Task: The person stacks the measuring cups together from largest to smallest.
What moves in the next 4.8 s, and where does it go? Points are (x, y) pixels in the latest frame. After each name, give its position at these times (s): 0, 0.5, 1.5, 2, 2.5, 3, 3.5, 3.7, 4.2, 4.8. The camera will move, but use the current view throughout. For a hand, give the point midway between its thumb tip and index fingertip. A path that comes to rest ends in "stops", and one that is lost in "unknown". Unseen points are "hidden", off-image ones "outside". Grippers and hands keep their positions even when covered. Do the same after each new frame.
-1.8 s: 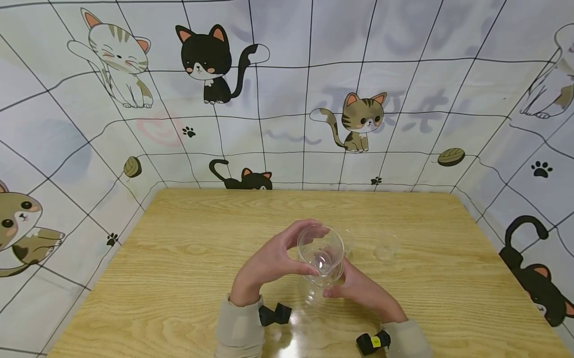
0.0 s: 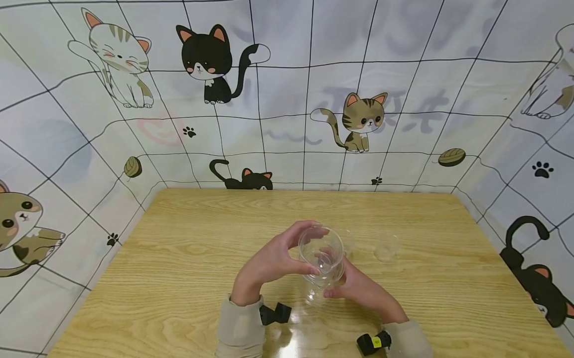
larger clear measuring cup: (320, 255) (321, 256) (322, 259) (322, 261) (322, 264) stops
left hand: (323, 249) (324, 249) (327, 253) (328, 255) (329, 257) (329, 258) stops

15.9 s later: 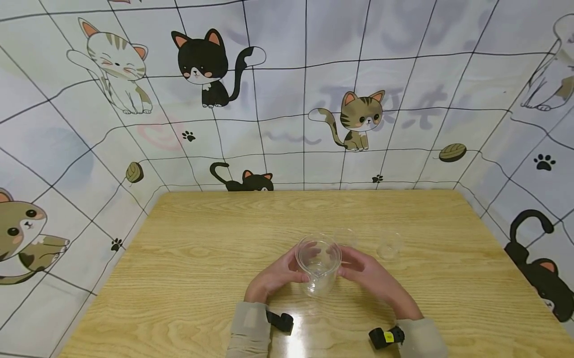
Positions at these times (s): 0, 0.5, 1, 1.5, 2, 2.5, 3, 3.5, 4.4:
right hand: (339, 258) (344, 251) (365, 237) (359, 235) (357, 239) (358, 240) (356, 241) (354, 242) (352, 244)

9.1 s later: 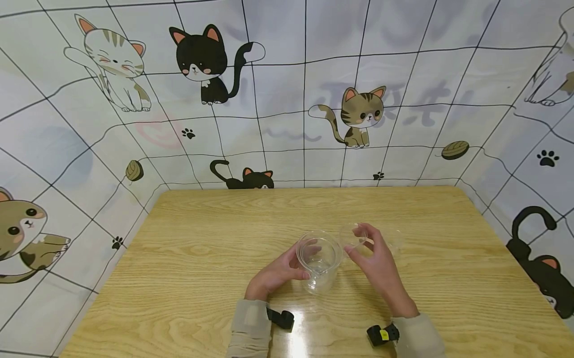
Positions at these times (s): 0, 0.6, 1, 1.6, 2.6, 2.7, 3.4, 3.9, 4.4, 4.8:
smaller clear measuring cup: (352, 239) (353, 235) (355, 234) (354, 234) (340, 240) (337, 241) (330, 244) (326, 246) stops
right hand: (356, 236) (358, 233) (358, 232) (360, 233) (346, 239) (343, 241) (334, 241) (331, 245) stops

